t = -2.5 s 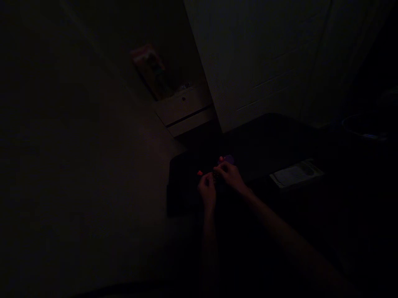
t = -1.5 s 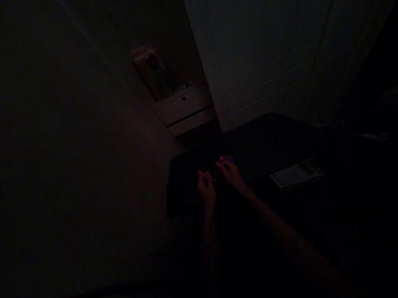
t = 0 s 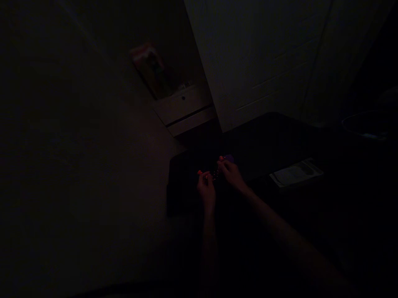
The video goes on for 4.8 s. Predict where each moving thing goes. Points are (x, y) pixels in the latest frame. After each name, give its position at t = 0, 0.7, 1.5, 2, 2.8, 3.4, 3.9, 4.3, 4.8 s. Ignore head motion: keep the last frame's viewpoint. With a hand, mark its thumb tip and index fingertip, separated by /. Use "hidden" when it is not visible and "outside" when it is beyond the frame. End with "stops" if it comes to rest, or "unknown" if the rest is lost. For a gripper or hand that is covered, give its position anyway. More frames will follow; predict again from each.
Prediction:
right hand: (217, 161)/(219, 170) (214, 166)/(215, 169) (211, 175)/(210, 177) (211, 176)/(209, 177) (211, 171)/(208, 171) (210, 175)/(207, 175) (211, 176)/(212, 177) (211, 175)/(212, 176) (217, 166)/(217, 168)

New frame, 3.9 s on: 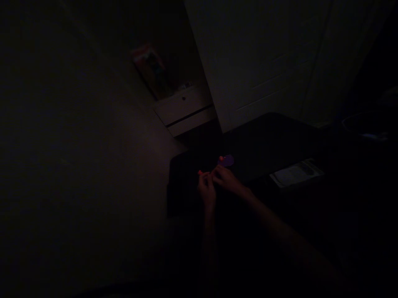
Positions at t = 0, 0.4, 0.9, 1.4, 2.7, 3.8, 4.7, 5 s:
right hand: (211, 176)/(212, 177) (211, 175)/(212, 176) (217, 166)/(217, 168) (218, 164)/(217, 167) (217, 165)/(215, 170) (213, 167)/(219, 173) stops

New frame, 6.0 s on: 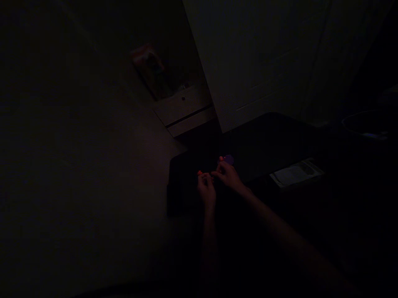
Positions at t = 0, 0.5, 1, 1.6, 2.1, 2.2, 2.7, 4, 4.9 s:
right hand: (211, 171)/(218, 173) (213, 173)/(215, 173) (213, 171)/(213, 174) (215, 166)/(216, 174) (216, 162)/(218, 171) (216, 163)/(219, 171) (213, 165)/(218, 171) (216, 163)/(219, 171) (216, 166)/(216, 170)

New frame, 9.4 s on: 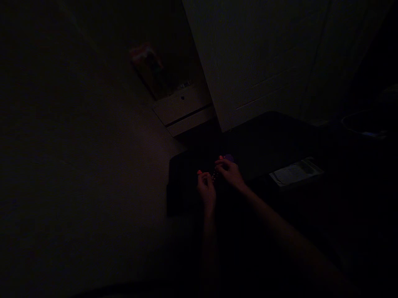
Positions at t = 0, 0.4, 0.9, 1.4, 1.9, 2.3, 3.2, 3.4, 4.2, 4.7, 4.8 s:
right hand: (217, 166)/(215, 164) (216, 165)/(215, 166) (215, 165)/(216, 169) (219, 173)/(215, 171) (221, 175)/(215, 173) (220, 170)/(216, 170) (210, 174)/(209, 177) (211, 174)/(210, 176) (214, 169)/(214, 171) (220, 159)/(220, 164) (221, 159)/(220, 165)

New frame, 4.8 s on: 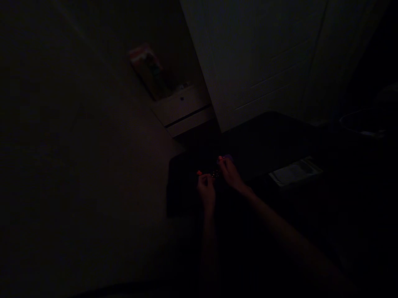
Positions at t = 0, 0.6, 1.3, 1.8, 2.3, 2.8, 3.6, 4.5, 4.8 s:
right hand: (220, 159)/(219, 165) (218, 162)/(218, 168) (217, 167)/(219, 169) (215, 166)/(218, 172) (217, 164)/(214, 168) (215, 167)/(215, 170) (213, 169)/(218, 171) (212, 167)/(218, 171) (213, 165)/(219, 171)

